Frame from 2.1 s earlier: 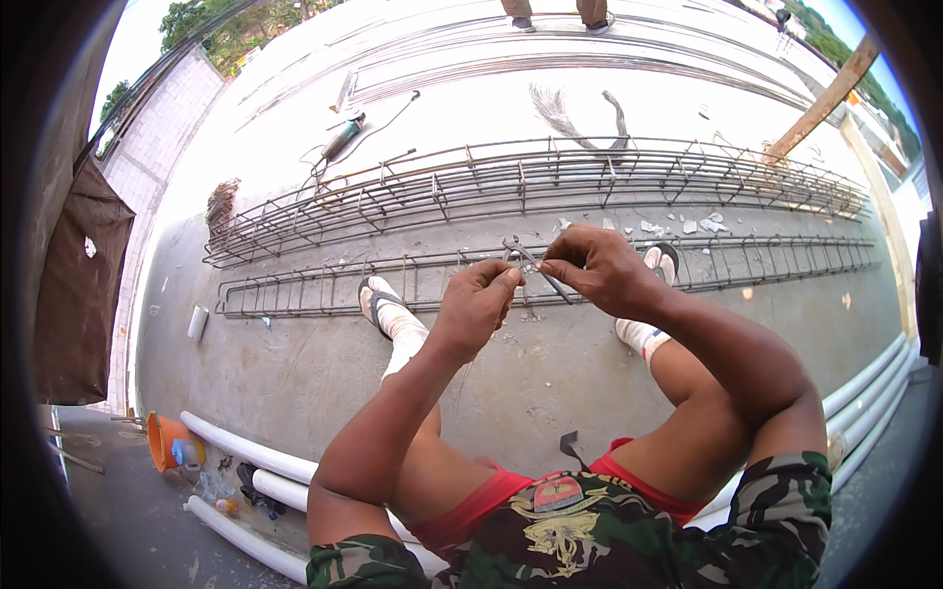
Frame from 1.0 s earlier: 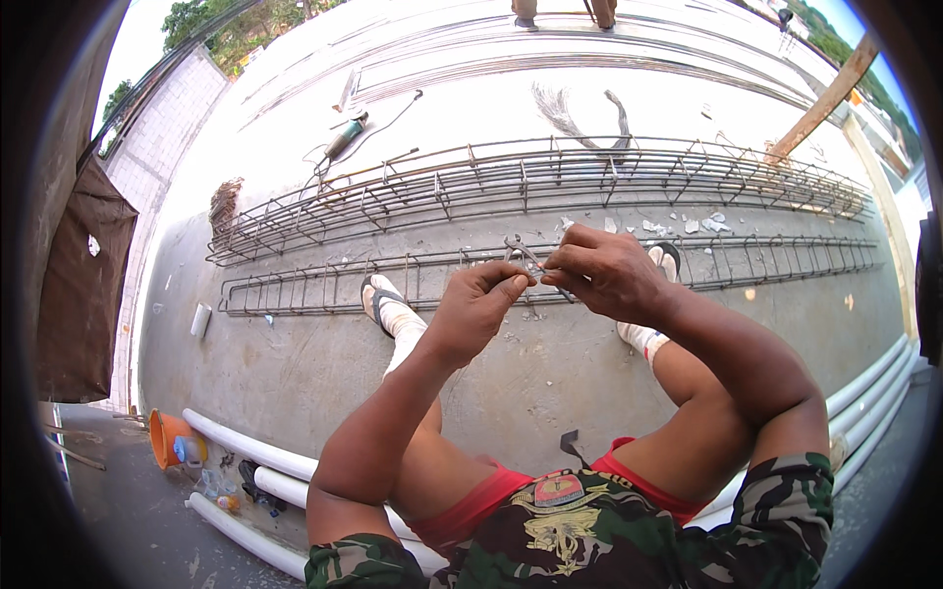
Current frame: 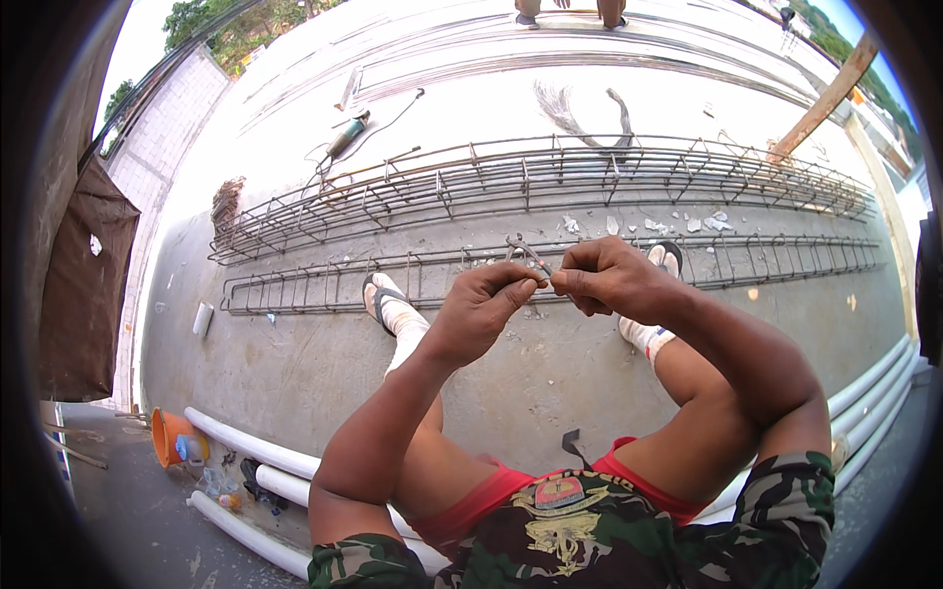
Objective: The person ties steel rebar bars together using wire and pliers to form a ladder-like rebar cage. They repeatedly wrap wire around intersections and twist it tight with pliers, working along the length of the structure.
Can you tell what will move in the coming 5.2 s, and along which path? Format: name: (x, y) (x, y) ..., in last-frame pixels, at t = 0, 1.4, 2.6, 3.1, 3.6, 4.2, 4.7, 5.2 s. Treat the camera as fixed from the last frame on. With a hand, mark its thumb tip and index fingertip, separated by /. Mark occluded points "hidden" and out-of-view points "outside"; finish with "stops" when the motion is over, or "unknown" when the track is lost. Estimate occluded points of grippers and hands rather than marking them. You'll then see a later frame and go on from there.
thin tie wire: (544, 280) (572, 260) (572, 251) (572, 292) (569, 275) (569, 283) (585, 235) (578, 230)
left hand: (530, 279)/(541, 280) (550, 271)/(559, 278) (557, 266)/(554, 273) (550, 274)/(544, 272) (539, 275)/(533, 271) (549, 273)/(545, 272) (548, 267)/(557, 276) (524, 273)/(534, 282)
right hand: (560, 288)/(557, 279) (605, 256)/(600, 251) (602, 251)/(591, 250) (614, 298)/(616, 301) (608, 291)/(615, 287) (591, 292)/(593, 289) (630, 224)/(626, 219) (651, 226)/(649, 214)

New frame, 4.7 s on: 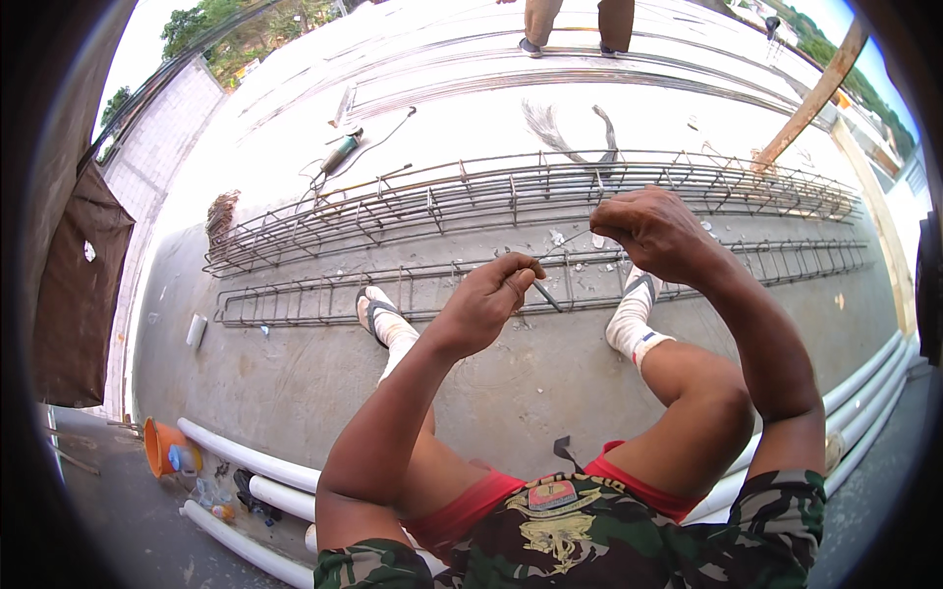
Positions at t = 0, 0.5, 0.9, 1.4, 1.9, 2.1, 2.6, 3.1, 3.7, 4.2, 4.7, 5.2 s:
thin tie wire: (564, 243) (557, 238) (544, 292) (561, 230) (562, 248) (564, 270) (633, 191) (611, 216) (532, 272) (544, 275) (547, 272) (551, 265)
left hand: (530, 273)/(539, 282) (509, 279)/(518, 289) (507, 273)/(506, 275) (515, 272)/(513, 274) (496, 279)/(498, 271) (481, 275)/(484, 273) (519, 193)/(520, 214) (502, 190)/(496, 191) (435, 260)/(429, 260) (483, 304)/(482, 293) (494, 296)/(489, 295) (474, 312)/(473, 311)
right hand: (606, 231)/(602, 227) (626, 233)/(624, 222) (596, 285)/(596, 284) (617, 192)/(615, 194) (628, 221)/(647, 225) (650, 271)/(663, 270) (726, 187)/(718, 181) (686, 245)/(697, 251) (628, 290)/(640, 292) (605, 271)/(606, 272) (605, 264)/(599, 262) (626, 245)/(627, 241)

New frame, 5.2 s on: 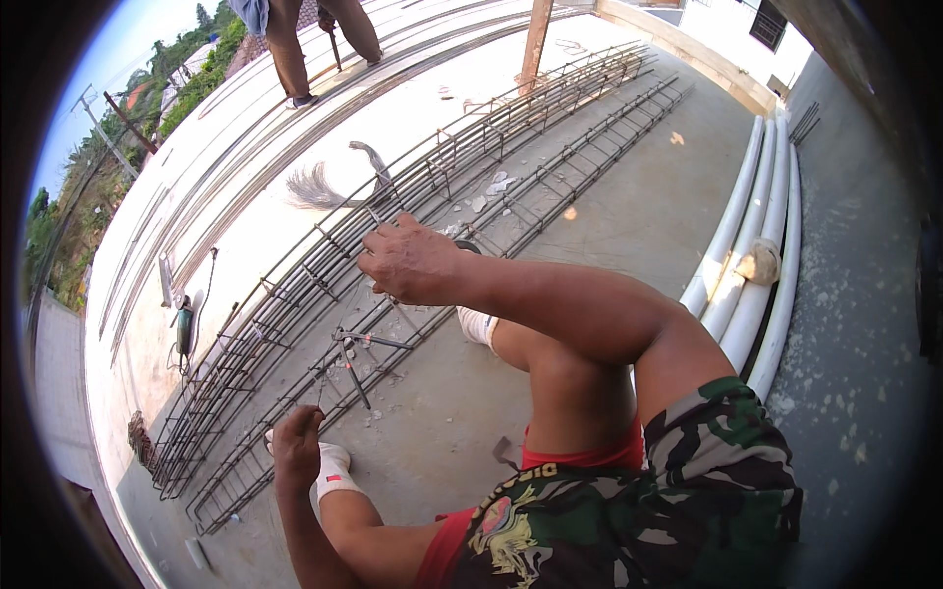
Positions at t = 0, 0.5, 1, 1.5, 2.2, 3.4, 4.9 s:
thin tie wire: (339, 342) (323, 358) (334, 357) (316, 328) (289, 331) (344, 381) (325, 362)
left hand: (318, 415)/(319, 413) (326, 406)/(326, 396) (316, 400)/(314, 396) (308, 405)/(310, 401) (292, 401)/(292, 395) (315, 415)/(314, 404) (302, 418)/(297, 413)
right hand: (382, 281)/(382, 276) (363, 351)/(323, 332) (370, 317)/(362, 312) (328, 252)/(341, 246) (289, 261)/(306, 258) (390, 350)/(382, 350) (379, 306)/(364, 303)

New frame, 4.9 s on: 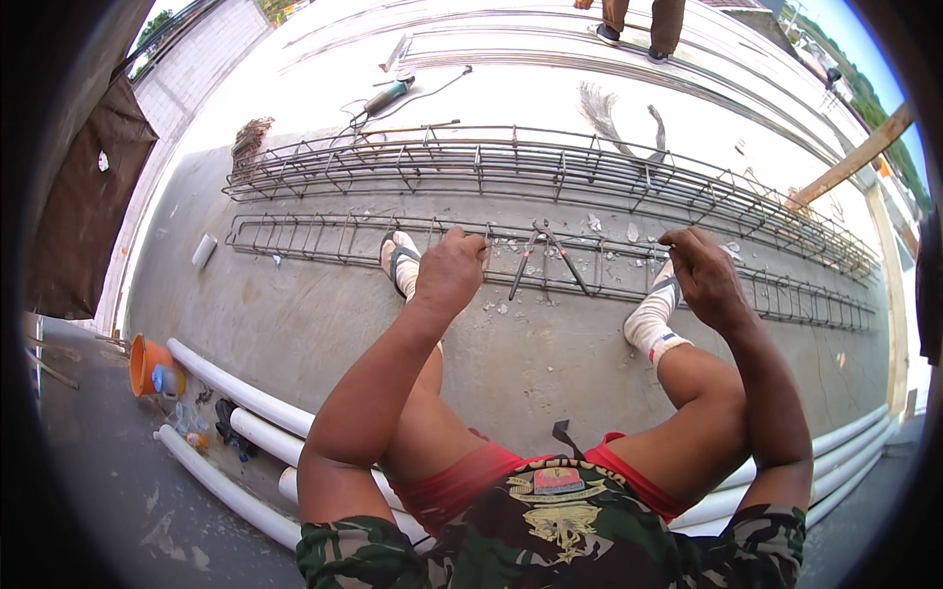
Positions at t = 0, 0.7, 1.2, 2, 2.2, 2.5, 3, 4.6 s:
thin tie wire: (575, 243) (562, 248) (576, 241) (575, 191) (550, 247) (572, 244) (579, 229) (609, 233)
left hand: (484, 257)/(481, 248) (482, 235)/(485, 233) (467, 243)/(468, 250) (470, 229)/(468, 230) (443, 212)/(442, 212) (465, 203)/(461, 203) (462, 212)/(458, 211) (459, 222)/(454, 216)
right hand: (673, 257)/(666, 243) (652, 274)/(640, 266) (691, 249)/(686, 243) (699, 159)/(709, 164) (687, 238)/(685, 238) (691, 227)/(695, 224) (699, 208)/(703, 215) (766, 264)/(756, 265)

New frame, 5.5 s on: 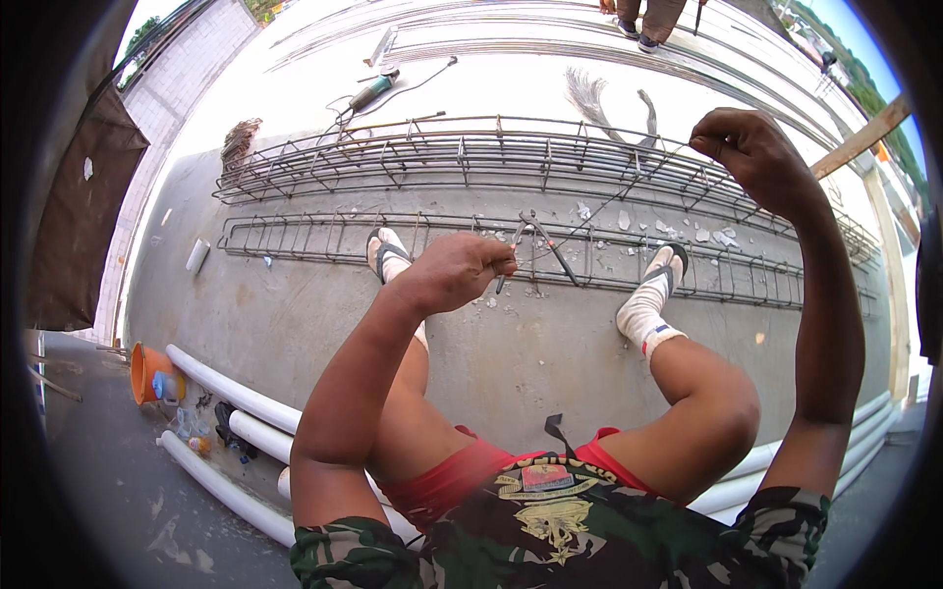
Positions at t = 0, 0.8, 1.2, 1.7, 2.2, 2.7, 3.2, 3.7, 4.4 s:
thin tie wire: (604, 203) (579, 208) (555, 258) (599, 254) (611, 239) (601, 243) (533, 237) (732, 201) (699, 360)
left hand: (505, 264)/(503, 265) (480, 247)/(469, 250) (456, 238)/(442, 241) (538, 271)/(541, 243) (556, 270)/(565, 268) (531, 252)/(541, 251) (397, 232)/(395, 227) (253, 355)/(259, 357) (360, 339)/(359, 341)
right hand: (700, 141)/(701, 145) (676, 184)/(680, 194) (661, 287)/(657, 282) (653, 270)/(649, 267) (651, 222)/(650, 222) (651, 240)/(655, 241) (670, 235)/(672, 232) (726, 215)/(733, 193) (675, 378)/(680, 376)

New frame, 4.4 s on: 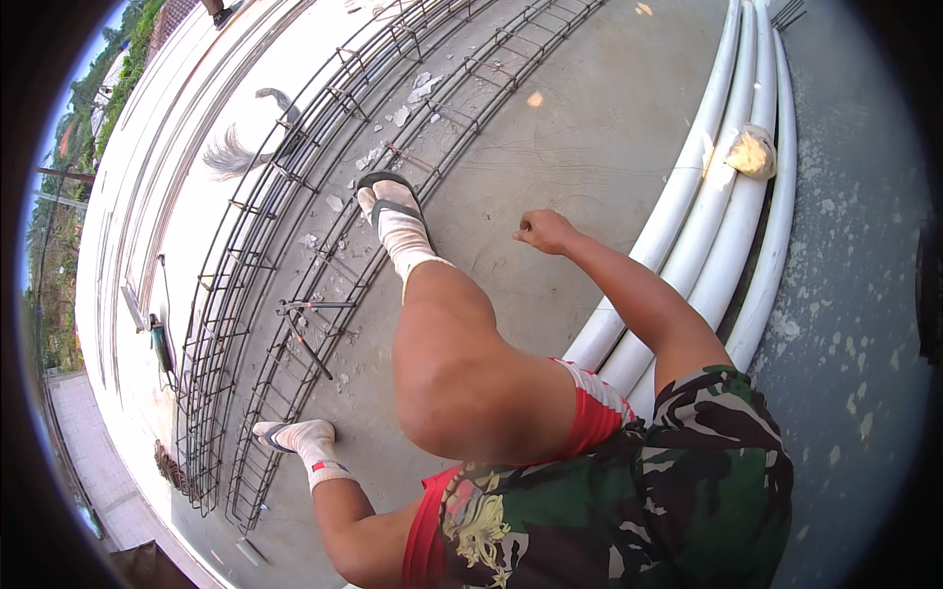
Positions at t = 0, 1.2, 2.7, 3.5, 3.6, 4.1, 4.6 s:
thin tie wire: (519, 199) (219, 98) (219, 412) (218, 412) (220, 408) (228, 399) (234, 392)
left hand: (336, 490)/(339, 489) (234, 513)/(242, 483) (220, 410)/(239, 392) (225, 413)/(240, 394) (225, 412)/(243, 392) (232, 412)/(248, 398) (239, 407)/(257, 399)
right hand: (518, 239)/(524, 227) (261, 83)/(286, 87) (189, 381)/(200, 389) (208, 420)/(193, 377) (206, 411)/(201, 379) (216, 394)/(242, 393) (226, 388)/(239, 375)

